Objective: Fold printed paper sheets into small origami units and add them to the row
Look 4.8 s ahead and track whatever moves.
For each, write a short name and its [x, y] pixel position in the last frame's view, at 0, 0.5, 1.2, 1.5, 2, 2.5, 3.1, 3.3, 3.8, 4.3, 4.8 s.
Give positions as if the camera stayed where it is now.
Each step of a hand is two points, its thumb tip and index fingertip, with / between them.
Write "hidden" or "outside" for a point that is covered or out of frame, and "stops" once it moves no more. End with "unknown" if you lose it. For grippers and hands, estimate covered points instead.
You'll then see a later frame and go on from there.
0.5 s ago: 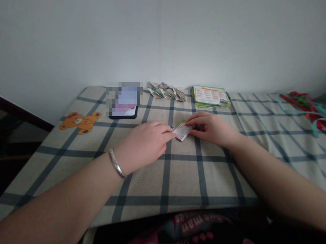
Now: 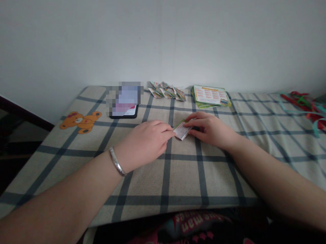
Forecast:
left hand: [167, 140]/[176, 136] [168, 137]/[175, 135] [167, 136]/[175, 135] [167, 136]/[175, 135] [167, 136]/[173, 134] [167, 139]/[175, 136] [168, 143]/[179, 133] [167, 145]/[180, 136] stops
right hand: [189, 131]/[181, 127] [190, 132]/[181, 128] [190, 130]/[180, 126] [191, 130]/[182, 127] [190, 130]/[181, 126] [190, 129]/[181, 126] [190, 129]/[180, 124] [190, 129]/[182, 126] [185, 141]/[181, 141] [187, 143]/[183, 144] [189, 145]/[185, 146]

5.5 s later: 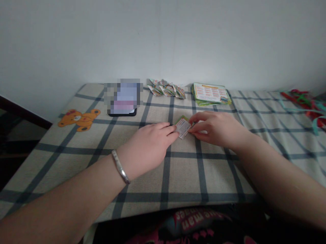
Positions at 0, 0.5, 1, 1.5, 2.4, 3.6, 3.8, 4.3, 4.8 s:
left hand: [169, 141]/[180, 134] [168, 142]/[180, 135] [162, 141]/[179, 134] [162, 131]/[168, 130] [168, 127]/[175, 118] [168, 123]/[175, 123] [167, 123]/[173, 122] [168, 123]/[173, 123] [172, 136]/[176, 136]
right hand: [196, 132]/[191, 134] [198, 127]/[196, 128] [191, 128]/[185, 125] [189, 132]/[184, 130] [190, 125]/[184, 120] [194, 126]/[191, 126] [192, 132]/[188, 131] [189, 139]/[183, 140] [191, 134]/[185, 136]

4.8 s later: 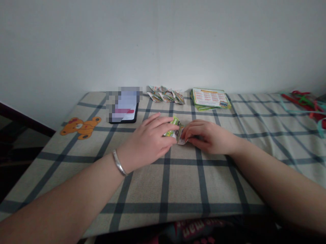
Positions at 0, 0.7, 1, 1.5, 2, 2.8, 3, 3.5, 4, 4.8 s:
left hand: [171, 143]/[175, 143] [172, 145]/[178, 145] [172, 143]/[178, 145] [173, 143]/[179, 144] [173, 147]/[181, 143] [176, 151]/[182, 142] [176, 152]/[181, 142] [176, 153]/[180, 142] [177, 153]/[179, 144] [174, 148]/[180, 144]
right hand: [190, 141]/[183, 144] [185, 132]/[188, 134] [185, 132]/[190, 134] [184, 130]/[189, 132] [184, 131]/[188, 132] [184, 131]/[186, 130] [186, 131]/[184, 131] [188, 140]/[183, 141] [187, 142]/[186, 143] [195, 136]/[194, 138]

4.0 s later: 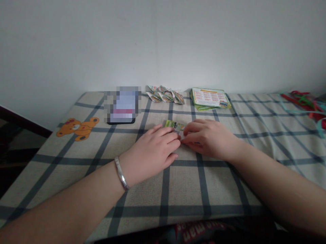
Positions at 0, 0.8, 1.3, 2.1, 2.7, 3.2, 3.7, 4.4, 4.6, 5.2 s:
small folded printed paper sheet: [178, 129] [180, 130] [181, 131] [180, 131] [179, 131] [176, 134] [182, 136] [178, 131] [178, 132] [179, 134]
left hand: [177, 155]/[179, 146] [174, 151]/[180, 146] [171, 152]/[179, 148] [174, 150]/[180, 146] [174, 149]/[180, 142] [175, 145]/[172, 145] [173, 140]/[174, 140] [168, 135]/[169, 108] [165, 133]/[166, 107] [172, 142]/[178, 142]
right hand: [188, 143]/[187, 144] [196, 137]/[194, 139] unknown

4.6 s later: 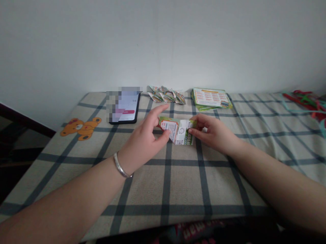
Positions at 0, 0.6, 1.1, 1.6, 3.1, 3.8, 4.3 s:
left hand: [166, 131]/[167, 106] [173, 141]/[179, 141] [174, 147]/[180, 143] [174, 146]/[178, 145] [173, 147]/[179, 148] [174, 148]/[182, 145] [174, 150]/[181, 145]
right hand: [189, 131]/[188, 129] [191, 132]/[185, 123] [201, 134]/[189, 133] [197, 137]/[190, 139] [184, 133]/[187, 134] [184, 133]/[187, 133] [189, 139]/[188, 136]

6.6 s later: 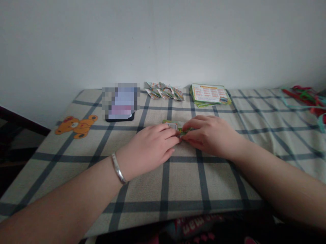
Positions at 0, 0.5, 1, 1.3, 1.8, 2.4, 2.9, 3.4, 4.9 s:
small folded printed paper sheet: [178, 129] [180, 129] [180, 129] [180, 130] [178, 130] [180, 138] [182, 140] [182, 138] [176, 140]
left hand: [175, 148]/[178, 142] [175, 148]/[180, 143] [174, 148]/[179, 144] [173, 148]/[176, 146] [172, 144]/[174, 141] [173, 144]/[174, 138] [174, 152]/[178, 142] [172, 148]/[178, 143] [166, 137]/[175, 137]
right hand: [188, 139]/[184, 139] [195, 133]/[194, 134] [198, 130]/[199, 132] [198, 127]/[198, 129] [191, 130]/[186, 127] [188, 133]/[187, 131] [188, 134]/[183, 130] [187, 133]/[188, 134] [185, 137]/[179, 133]

